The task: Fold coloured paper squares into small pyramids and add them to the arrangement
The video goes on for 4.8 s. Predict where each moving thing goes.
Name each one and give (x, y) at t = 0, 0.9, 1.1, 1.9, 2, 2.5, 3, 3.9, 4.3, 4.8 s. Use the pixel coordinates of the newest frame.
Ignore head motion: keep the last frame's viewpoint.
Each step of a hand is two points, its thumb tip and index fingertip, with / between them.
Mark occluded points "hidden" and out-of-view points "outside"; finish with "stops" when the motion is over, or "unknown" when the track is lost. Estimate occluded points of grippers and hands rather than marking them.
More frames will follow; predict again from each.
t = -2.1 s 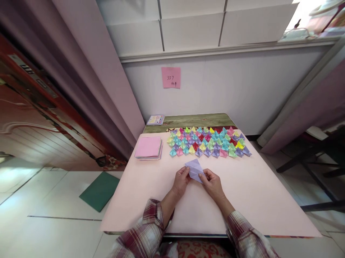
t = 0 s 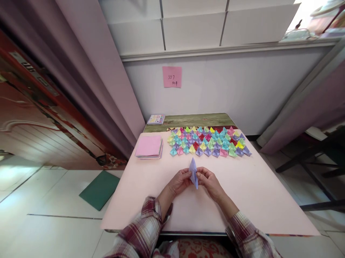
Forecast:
lavender origami paper: (194, 173) (195, 177) (194, 178) (195, 179) (195, 179) (198, 182) (200, 185) (195, 182) stops
left hand: (192, 173)/(196, 173) (193, 176)/(197, 176) (193, 177)/(197, 177) (193, 178)/(197, 177) (193, 177)/(197, 176) (195, 179)/(199, 179) (199, 184)/(201, 184) (193, 168)/(194, 174) (193, 169)/(195, 174) (196, 170)/(198, 173)
right hand: (197, 174)/(195, 173) (199, 169)/(196, 174) (197, 167)/(196, 173) (197, 168)/(196, 173) (197, 168)/(196, 173) (199, 175)/(198, 174) (202, 180)/(200, 173) stops

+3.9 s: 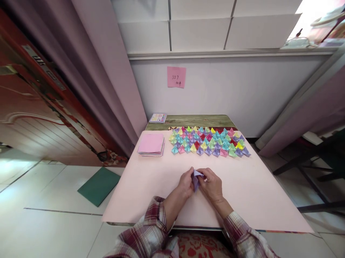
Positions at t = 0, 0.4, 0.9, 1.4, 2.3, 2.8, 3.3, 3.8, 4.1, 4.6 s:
lavender origami paper: (196, 179) (197, 179) (197, 180) (191, 179) (197, 169) (197, 171) (197, 175) (199, 173) stops
left hand: (194, 166)/(195, 171) (194, 166)/(196, 171) (197, 167)/(199, 171) (192, 170)/(193, 167) (193, 162)/(196, 163) (192, 164)/(196, 165) (195, 170)/(195, 169) (198, 172)/(195, 170) (197, 172)/(195, 163) (197, 170)/(195, 170)
right hand: (201, 176)/(197, 172) (202, 175)/(199, 169) (202, 176)/(197, 172) (202, 185)/(198, 179) (203, 170)/(201, 162) (199, 176)/(200, 168) (200, 172)/(200, 171) (203, 169)/(203, 171) (202, 171)/(203, 166) (205, 171)/(204, 171)

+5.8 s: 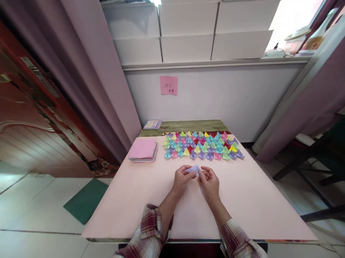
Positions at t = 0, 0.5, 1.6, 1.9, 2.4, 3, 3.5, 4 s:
left hand: (196, 172)/(193, 169) (194, 174)/(191, 173) (195, 176)/(195, 174) (196, 177)/(195, 176) (190, 173)/(189, 175) (192, 174)/(194, 170) (193, 177)/(195, 171) (192, 178)/(194, 168)
right hand: (200, 172)/(202, 168) (198, 173)/(198, 176) (200, 172)/(198, 174) (199, 173)/(199, 170) (192, 179)/(191, 173) (200, 175)/(197, 173) (197, 177)/(194, 174) (199, 177)/(197, 176)

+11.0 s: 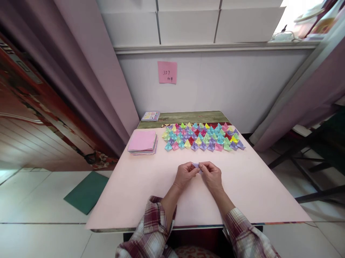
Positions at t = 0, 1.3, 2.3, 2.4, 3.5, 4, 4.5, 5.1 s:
left hand: (199, 168)/(197, 169) (195, 166)/(192, 163) (196, 165)/(195, 166) (196, 166)/(195, 167) (198, 169)/(195, 167) (198, 169)/(196, 169) (197, 168)/(196, 167) (195, 166)/(194, 165)

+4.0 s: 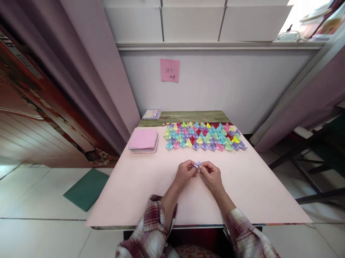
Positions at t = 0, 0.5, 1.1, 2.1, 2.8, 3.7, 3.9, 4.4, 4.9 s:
lavender origami paper: (197, 166) (198, 165) (198, 165) (196, 163) (195, 162) (191, 172) (188, 170) (189, 171) (192, 170)
left hand: (199, 168)/(198, 168) (198, 167)/(197, 166) (197, 165)/(196, 164) (190, 159)/(192, 159) (191, 165)/(192, 156) (189, 163)/(191, 162) (184, 160)/(187, 161) (188, 166)/(189, 167) (190, 166)/(190, 168)
right hand: (201, 167)/(200, 168) (198, 167)/(197, 162) (199, 166)/(198, 165) (204, 163)/(202, 160) (199, 166)/(198, 158) (200, 168)/(198, 168) (193, 173)/(193, 170) (195, 174)/(190, 173) (199, 171)/(195, 169)

